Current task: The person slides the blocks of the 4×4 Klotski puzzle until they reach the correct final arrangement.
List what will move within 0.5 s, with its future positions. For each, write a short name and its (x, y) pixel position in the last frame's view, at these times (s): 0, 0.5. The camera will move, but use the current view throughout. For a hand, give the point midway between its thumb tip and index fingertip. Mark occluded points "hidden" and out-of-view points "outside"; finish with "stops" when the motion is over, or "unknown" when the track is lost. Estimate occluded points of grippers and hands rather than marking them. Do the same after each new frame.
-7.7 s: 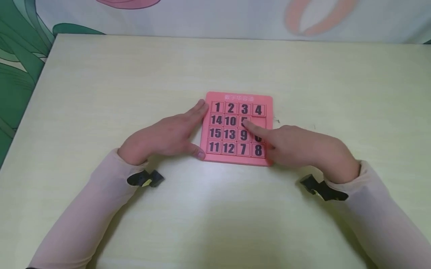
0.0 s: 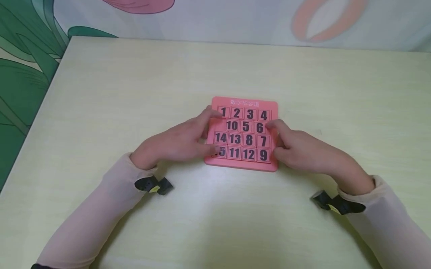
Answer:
pink tile number 5: (246, 127) (236, 126)
pink tile number 6: (260, 128) (250, 127)
pink tile number 10: (232, 126) (222, 125)

